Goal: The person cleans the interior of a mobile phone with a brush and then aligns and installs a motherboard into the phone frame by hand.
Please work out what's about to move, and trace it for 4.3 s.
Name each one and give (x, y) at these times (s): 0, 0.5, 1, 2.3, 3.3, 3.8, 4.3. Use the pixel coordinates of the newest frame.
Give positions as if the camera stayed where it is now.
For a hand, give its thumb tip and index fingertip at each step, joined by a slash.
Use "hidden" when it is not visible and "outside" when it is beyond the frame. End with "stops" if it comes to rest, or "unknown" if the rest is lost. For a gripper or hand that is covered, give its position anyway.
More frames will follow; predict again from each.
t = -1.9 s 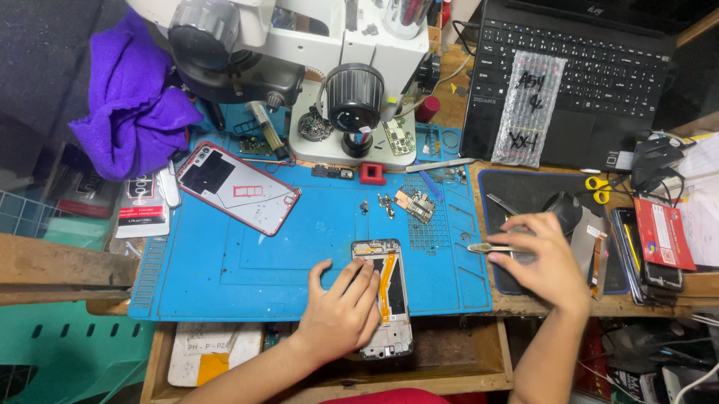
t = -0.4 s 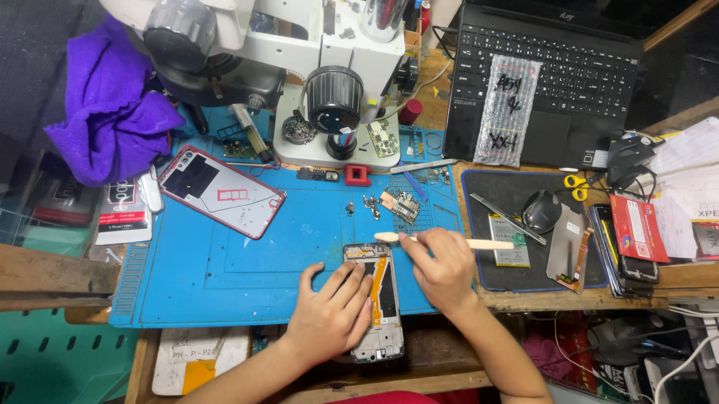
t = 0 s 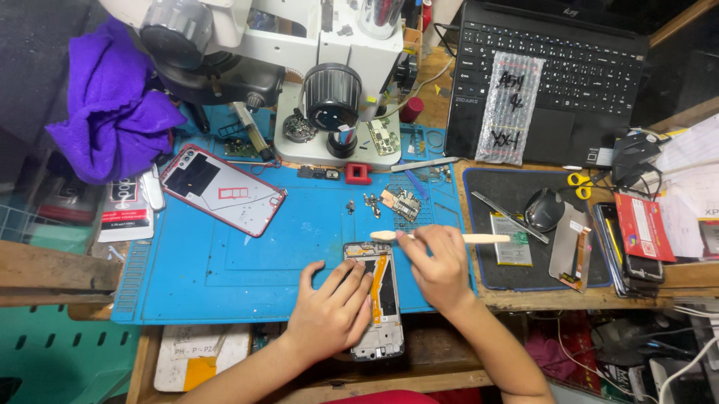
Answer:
cream toothbrush: (440, 237) (427, 240) (441, 235) (409, 251) (446, 247) (428, 248) (518, 238)
right hand: (411, 244)/(399, 232) (398, 248)/(391, 243) (405, 241)/(399, 237) (398, 255)/(373, 236) (430, 249)/(411, 234) (415, 253)/(394, 241) (497, 235)/(493, 215)

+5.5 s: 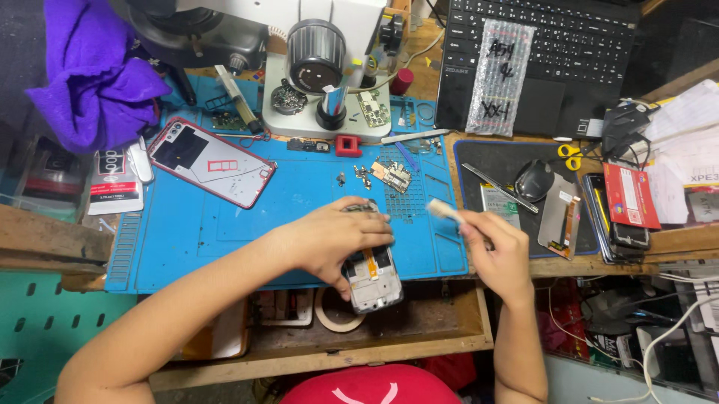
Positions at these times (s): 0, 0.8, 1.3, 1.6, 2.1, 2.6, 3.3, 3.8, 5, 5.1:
cream toothbrush: (472, 226) (500, 217) (426, 243) (424, 239) (425, 243) (430, 233) (425, 237) (423, 233) (472, 226) (461, 232)
phone frame with orange flex cable: (368, 258) (337, 248) stops
left hand: (341, 302)/(397, 238) (360, 278)/(351, 211) (362, 274)/(350, 215) (358, 273)/(349, 216) (359, 273)/(349, 216) (360, 273)/(347, 217) (360, 274)/(348, 219) (361, 274)/(349, 218) (359, 271)/(353, 218) (359, 271)/(355, 219)
right hand: (464, 224)/(461, 212) (495, 218)/(496, 206) (417, 244)/(399, 226) (413, 242)/(398, 228) (410, 241)/(398, 230) (412, 232)/(401, 221) (411, 236)/(396, 224) (409, 234)/(394, 222) (463, 207)/(465, 224) (448, 216)/(456, 230)

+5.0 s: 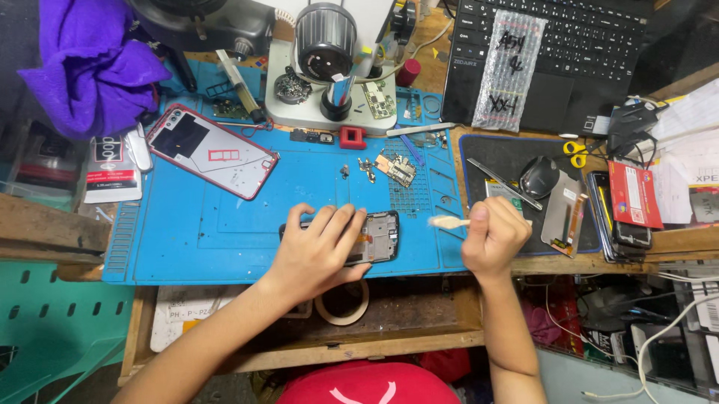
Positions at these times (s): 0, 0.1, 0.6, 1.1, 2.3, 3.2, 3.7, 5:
cream toothbrush: (481, 222) (469, 228) (459, 222) (471, 220) (461, 227) (465, 228) (506, 219) (475, 231)
phone frame with orange flex cable: (339, 240) (340, 240) (343, 241) (341, 240) (340, 239) (341, 239) (342, 240) (361, 226)
left hand: (364, 265)/(359, 211) (364, 265)/(361, 212) (364, 259)/(367, 217) (364, 260)/(363, 211) (364, 261)/(359, 209) (366, 262)/(359, 209) (367, 260)/(360, 210) (402, 240)/(380, 193)
right hand: (472, 202)/(473, 220) (457, 211)/(463, 225) (445, 206)/(455, 226) (448, 202)/(460, 222) (443, 214)/(452, 233) (451, 211)/(460, 232) (495, 194)/(497, 221) (445, 245)/(438, 233)

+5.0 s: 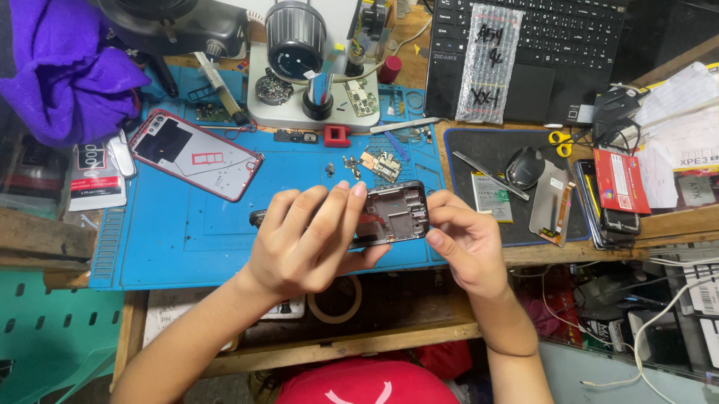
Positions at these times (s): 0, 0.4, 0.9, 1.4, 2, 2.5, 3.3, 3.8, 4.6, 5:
cream toothbrush: (455, 220) (444, 218) (443, 217) (442, 217) (434, 219) (493, 179) (493, 187) stops
phone frame with orange flex cable: (340, 220) (339, 225) (342, 229) (343, 230) (278, 215) (293, 249) (351, 241) stops
left hand: (382, 233)/(356, 186) (380, 248)/(350, 189) (380, 256)/(352, 191) (382, 257)/(351, 192) (317, 220)/(262, 160) (329, 227)/(267, 177) (373, 217)/(328, 194) (338, 199)/(312, 190) (346, 161)/(344, 145) (349, 163)/(351, 139)
right hand: (428, 236)/(421, 225) (423, 246)/(422, 241) (429, 251)/(424, 245) (429, 251)/(421, 241) (430, 227)/(435, 197) (488, 183)/(491, 176) (376, 218)/(363, 179) (389, 183)/(396, 143) (389, 181)/(391, 128) (393, 178)/(394, 129)

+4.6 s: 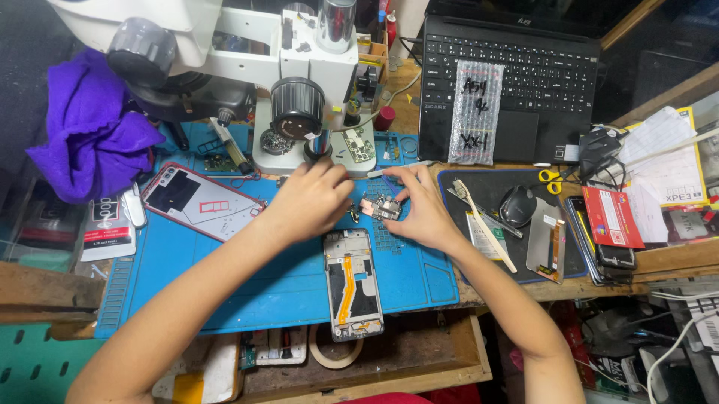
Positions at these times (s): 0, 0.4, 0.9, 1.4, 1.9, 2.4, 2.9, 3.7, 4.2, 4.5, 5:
phone motherboard: (382, 209) (383, 204) (381, 208) (374, 206) (383, 202) (382, 202) (372, 217) (368, 224) (363, 226) stops
small dark camera module: hidden hidden hidden hidden hidden hidden (343, 188) (349, 203) (353, 210) stops
left hand: (346, 206)/(343, 191) (348, 208)/(349, 186) (359, 218)/(355, 198) (351, 215)/(353, 212) (333, 216)/(331, 210) (333, 217)/(331, 211) (332, 191)/(343, 182) (336, 213)/(343, 203) (340, 216)/(353, 205) (343, 217)/(348, 200) (346, 220)/(351, 199)
right hand: (386, 222)/(386, 174) (391, 219)/(390, 173) (401, 216)/(396, 173) (391, 213)/(386, 213) (401, 209)/(398, 205) (400, 209)/(397, 206) (389, 220)/(389, 220) (386, 227)/(385, 224) (382, 231)/(382, 229) stops

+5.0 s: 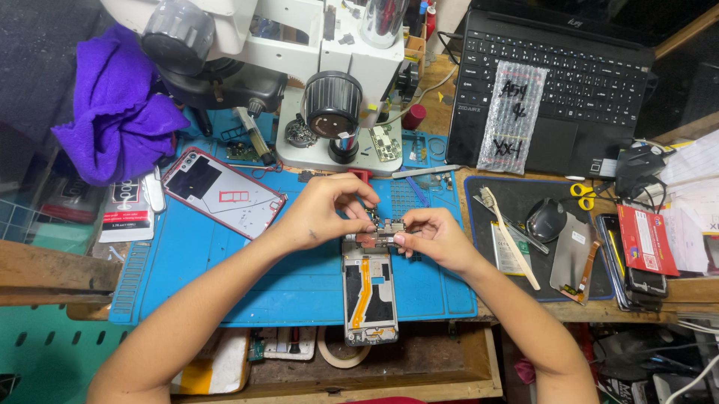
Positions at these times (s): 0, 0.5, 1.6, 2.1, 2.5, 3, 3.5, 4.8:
phone motherboard: (381, 236) (381, 234) (386, 234) (394, 230) (402, 226) stops
left hand: (366, 225)/(372, 204) (367, 226)/(372, 206) (376, 233)/(382, 211) (383, 232)/(388, 204) (385, 230)/(381, 218) (386, 228)/(382, 223) (387, 228)/(384, 224) (381, 223)/(385, 222)
right hand: (398, 238)/(399, 237) (398, 238)/(399, 237) (385, 239)/(386, 237) (389, 234)/(386, 232) (395, 227)/(393, 224) stops

